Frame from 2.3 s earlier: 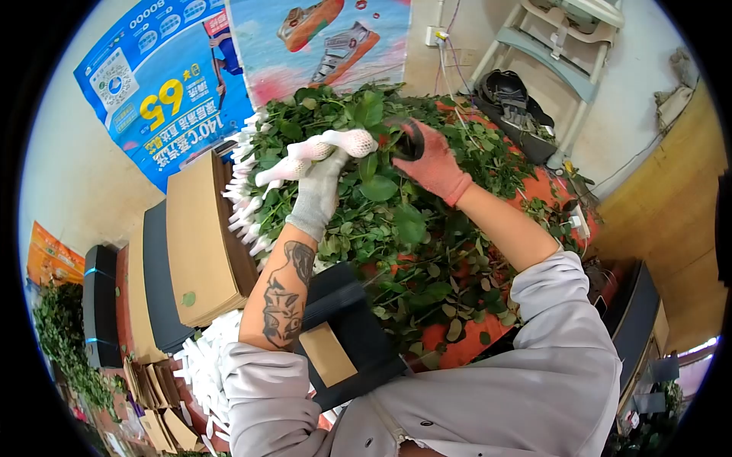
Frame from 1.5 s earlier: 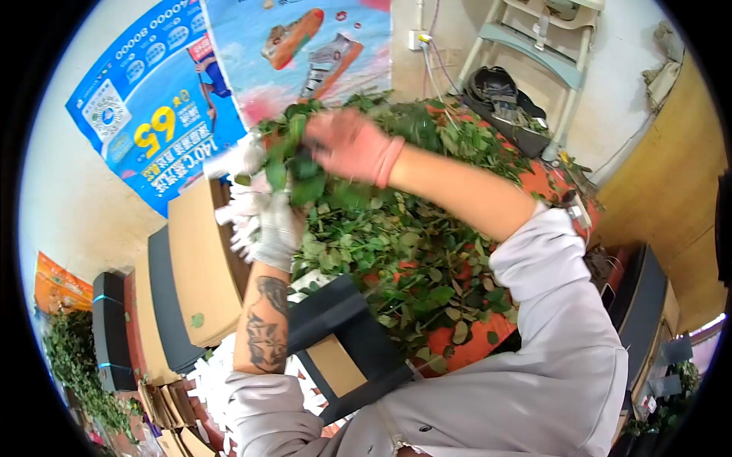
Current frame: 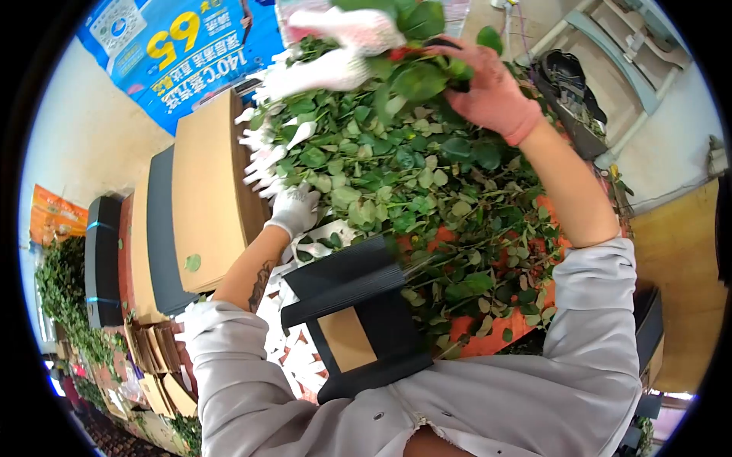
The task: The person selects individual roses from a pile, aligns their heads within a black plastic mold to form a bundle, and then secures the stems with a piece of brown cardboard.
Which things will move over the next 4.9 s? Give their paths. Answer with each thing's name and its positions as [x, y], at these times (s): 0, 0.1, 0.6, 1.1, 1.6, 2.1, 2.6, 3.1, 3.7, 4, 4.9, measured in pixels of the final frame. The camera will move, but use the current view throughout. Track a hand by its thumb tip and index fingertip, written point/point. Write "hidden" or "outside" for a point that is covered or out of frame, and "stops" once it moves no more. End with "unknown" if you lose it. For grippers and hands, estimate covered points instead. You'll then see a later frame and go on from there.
bunch of three pink roses: [406, 59] [413, 64] [548, 32] [392, 108] [387, 111] [326, 131] [516, 34] hidden outside [487, 66] [362, 336]
left hand: [323, 207]/[315, 196] [318, 211]/[317, 198] [270, 133]/[268, 119] [298, 177]/[300, 166] [324, 195]/[313, 185] [277, 151]/[296, 137] [307, 186]/[311, 172] [347, 419]/[352, 383] [354, 418]/[349, 381] [358, 400]/[350, 378] [331, 342]/[321, 329]
right hand: [437, 87]/[422, 46] [441, 91]/[425, 49] [558, 18]/outside [432, 113]/[411, 90] [430, 124]/[409, 95] [375, 145]/[360, 103] [535, 36]/[532, 19] unknown

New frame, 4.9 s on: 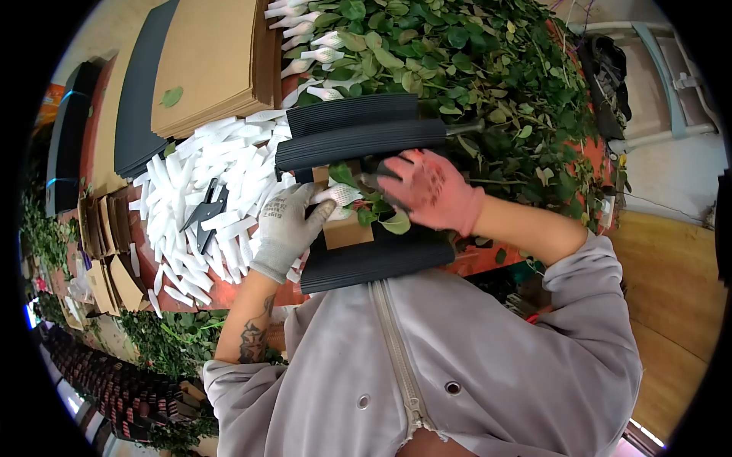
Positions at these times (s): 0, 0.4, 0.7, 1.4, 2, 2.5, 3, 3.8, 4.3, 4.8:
bunch of three pink roses: [372, 202] [372, 198] [370, 192] [402, 194] [370, 219] [366, 222] [366, 219] [367, 218] [366, 217] [368, 211]
left hand: [329, 206]/[317, 188] [356, 216]/[363, 182] [348, 198]/[345, 181] [349, 205]/[348, 182] [319, 239]/[319, 216] [327, 245]/[319, 232] [259, 244]/[259, 228] [331, 228]/[330, 209] [341, 250]/[335, 234] [348, 244]/[349, 236]
right hand: [402, 201]/[385, 176] [395, 216]/[388, 194] [389, 217]/[380, 193] [470, 187]/[470, 156] [392, 241]/[379, 220] [371, 239]/[367, 223] [372, 239]/[365, 220] [388, 236]/[380, 223] [380, 240]/[369, 226] [372, 239]/[363, 226]

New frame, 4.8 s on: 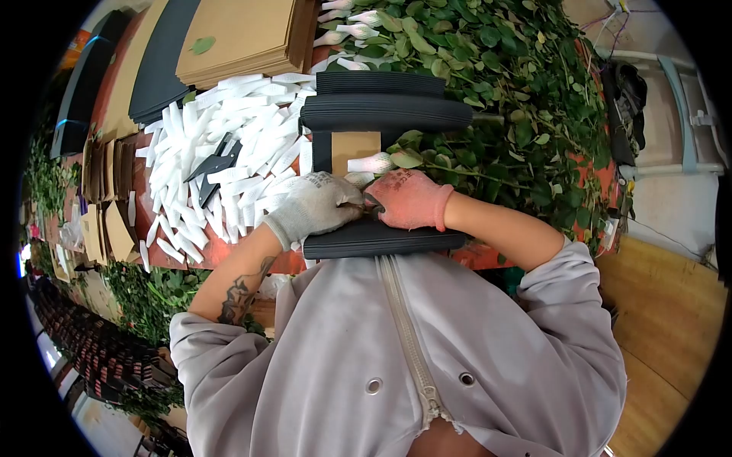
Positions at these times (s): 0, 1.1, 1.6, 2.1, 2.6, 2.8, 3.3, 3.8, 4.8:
bunch of three pink roses: [383, 183] [420, 169] [412, 177] [386, 183] [391, 185] [389, 181] [381, 183] [375, 187] [383, 191]
white mesh bud sleeve: [372, 163] [372, 163] [372, 163] [372, 163] [372, 163] [372, 163] [372, 163] [372, 163] [373, 139]
left hand: [358, 212]/[360, 205] [419, 179]/[406, 165] [374, 166]/[366, 164] [374, 212]/[366, 157] [366, 192]/[378, 171] [326, 156]/[328, 134] [310, 182]/[313, 162] [361, 195]/[356, 196] [341, 215]/[355, 211]
right hand: [382, 211]/[374, 198] [435, 184]/[429, 138] [429, 185]/[418, 158] [399, 206]/[386, 175] [393, 204]/[385, 168] [394, 197]/[390, 178] [395, 218]/[381, 189] [399, 219]/[383, 204] [390, 193]/[384, 168]

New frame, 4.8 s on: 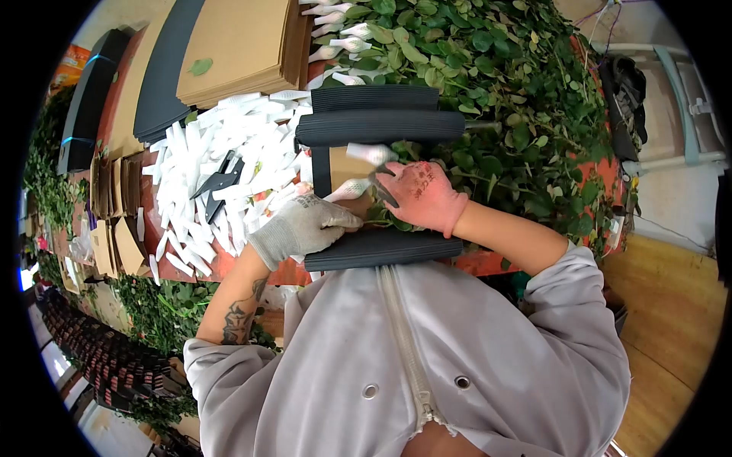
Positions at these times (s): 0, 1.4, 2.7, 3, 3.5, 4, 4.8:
bunch of three pink roses: [380, 203] [370, 207] [373, 212] [368, 213] [397, 209] stops
single pink rose with leafy stem: hidden hidden hidden hidden [445, 78] outside hidden
white mesh bud sleeve: [368, 153] [368, 180] [332, 186] hidden hidden hidden hidden
left hand: [340, 228]/[354, 224] [336, 217]/[348, 208] [298, 187]/[304, 183] [313, 207]/[337, 185] [332, 208]/[352, 189] [338, 206]/[350, 193] [426, 65]/[422, 43]
right hand: [387, 205]/[381, 181] [383, 212]/[378, 204] [381, 189]/[369, 173] [372, 197]/[363, 185] [444, 72]/[446, 76] [531, 18]/outside unknown

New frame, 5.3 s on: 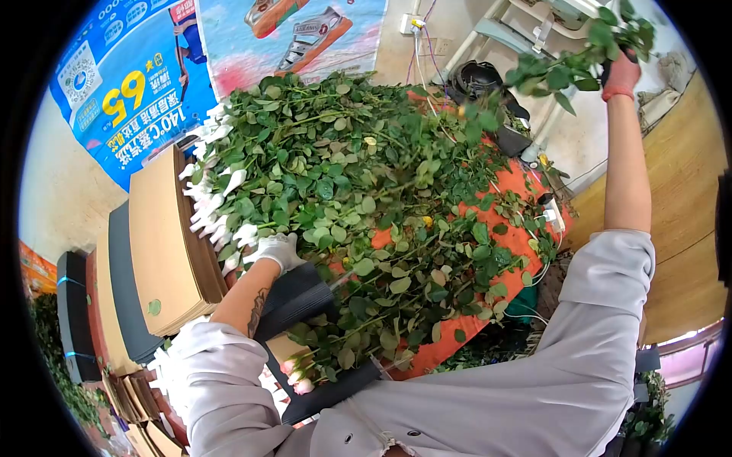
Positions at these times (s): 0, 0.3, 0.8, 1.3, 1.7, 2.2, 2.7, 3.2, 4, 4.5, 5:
single pink rose with leafy stem: [589, 59] [596, 42] [332, 323] [326, 333] [302, 338] [296, 344] [292, 343] [288, 348] [318, 339] stops
single pink rose with leafy stem: hidden hidden hidden hidden hidden hidden hidden hidden [298, 245] [374, 57] [557, 39]
left hand: [307, 265]/[290, 238] [296, 246]/[283, 234] [298, 391]/[294, 370] [295, 391]/[289, 369] [298, 391]/[299, 386] [295, 392]/[296, 379] [264, 361]/[264, 356] [255, 376]/[247, 367] [288, 371]/[273, 347] [263, 360]/[259, 342] [312, 244]/[297, 208]
right hand: [611, 37]/[614, 37] [614, 34]/[624, 24] [370, 313]/[358, 305] [337, 313]/[337, 314] [304, 340]/[300, 334] [307, 349]/[292, 339] [301, 346]/[293, 338] [300, 349]/[293, 341] [319, 247]/[313, 244] [375, 55]/[382, 50] [587, 29]/[593, 25]

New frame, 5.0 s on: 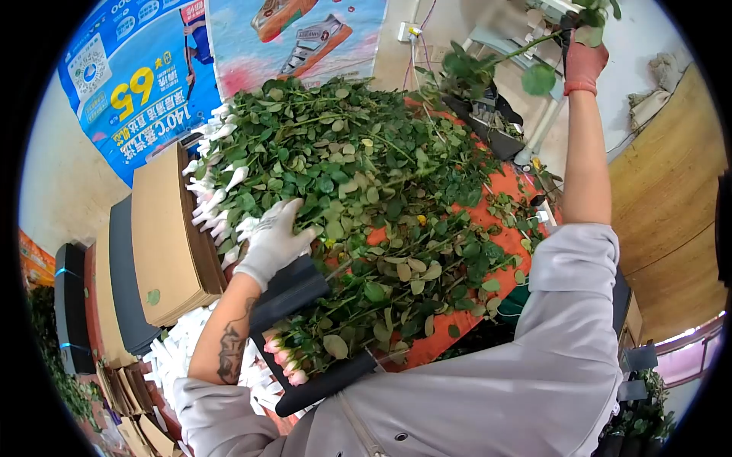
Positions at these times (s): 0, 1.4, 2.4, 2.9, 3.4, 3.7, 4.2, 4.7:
single pink rose with leafy stem: [543, 43] [297, 305] [498, 190] [279, 329] stops
left hand: [310, 232]/[297, 200] [198, 363]/[172, 337] [284, 372]/[277, 347] [301, 374]/[289, 348] [279, 367]/[277, 348] [276, 363]/[274, 351] [278, 346]/[274, 342] [263, 351]/[261, 342]
right hand: [571, 33]/[578, 28] [313, 305]/[289, 295] [408, 270]/[389, 250] [303, 329]/[288, 325] [299, 328]/[290, 325] [295, 332]/[290, 326] [299, 338]/[294, 333] [300, 330]/[295, 323]

